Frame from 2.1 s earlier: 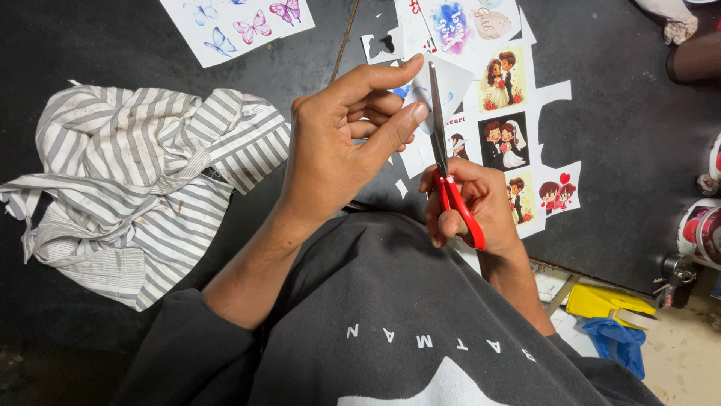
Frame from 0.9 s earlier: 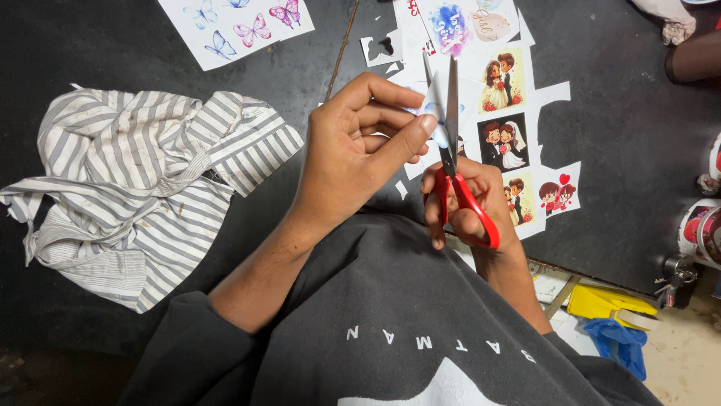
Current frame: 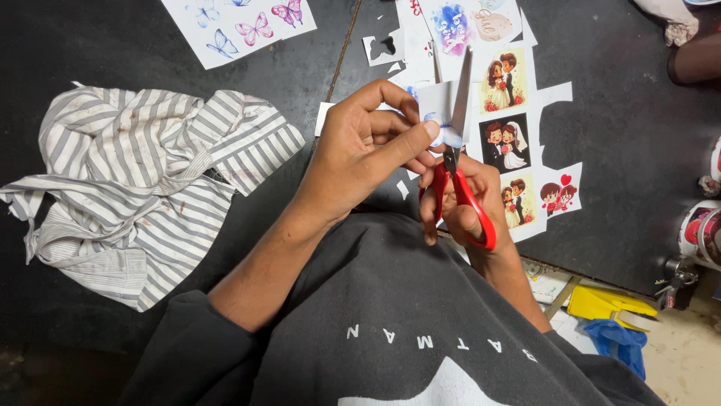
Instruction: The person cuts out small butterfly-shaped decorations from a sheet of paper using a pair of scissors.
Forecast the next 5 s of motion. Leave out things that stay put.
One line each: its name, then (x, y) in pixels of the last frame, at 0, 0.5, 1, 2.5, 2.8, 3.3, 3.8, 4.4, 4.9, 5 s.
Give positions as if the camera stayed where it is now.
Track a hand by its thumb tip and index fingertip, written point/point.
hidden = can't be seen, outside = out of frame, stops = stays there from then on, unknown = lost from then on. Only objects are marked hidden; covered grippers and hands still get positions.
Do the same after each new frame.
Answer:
small paper piece with blue butterfly: (442, 114) (441, 110) (439, 111) (447, 128) (445, 123) (442, 121) (436, 119) (432, 117) (439, 113) (439, 114)
left hand: (428, 128)/(421, 118) (433, 130)/(427, 123) (431, 130)/(423, 124) (433, 138)/(430, 130) (435, 140)/(433, 134) (437, 146)/(424, 149) (432, 143)/(423, 147) (427, 134)/(426, 125) (438, 124)/(440, 117) (438, 122)/(440, 117)
right hand: (474, 214)/(422, 174) (468, 209)/(421, 155) (463, 210)/(425, 172) (493, 224)/(430, 173) (492, 222)/(428, 166) (479, 217)/(426, 170) (467, 215)/(424, 162) (454, 215)/(430, 169) (456, 209)/(425, 167) (454, 207)/(424, 165)

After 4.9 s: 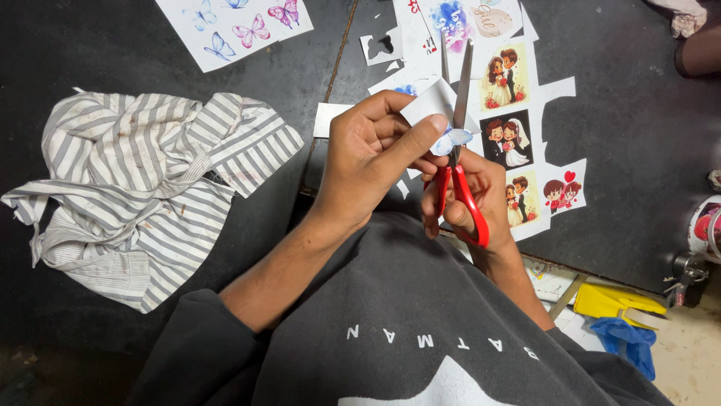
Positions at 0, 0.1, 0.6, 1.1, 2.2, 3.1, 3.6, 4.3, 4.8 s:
small paper piece with blue butterfly: (436, 115) (435, 115) (432, 114) (429, 118) (421, 109) (430, 111) stops
left hand: (434, 126)/(437, 118) (434, 124)/(437, 119) (433, 121)/(434, 117) (427, 124)/(429, 118) (425, 121)/(427, 83) (436, 123)/(440, 106) (437, 125)/(440, 101) (440, 129)/(441, 101) (431, 125)/(421, 92)

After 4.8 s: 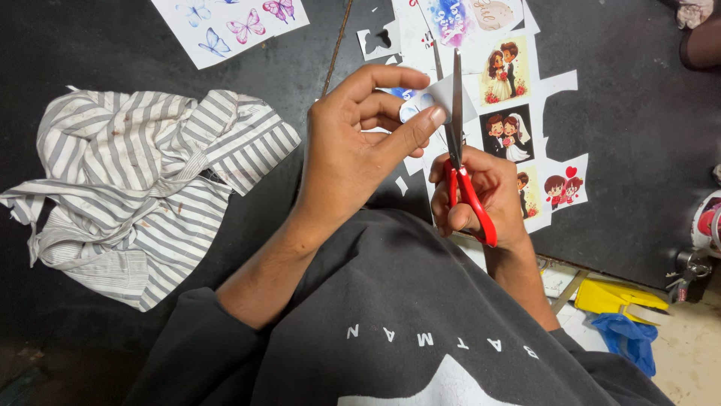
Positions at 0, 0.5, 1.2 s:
right hand: (460, 218)/(436, 173) (464, 212)/(426, 170) (452, 205)/(424, 157)

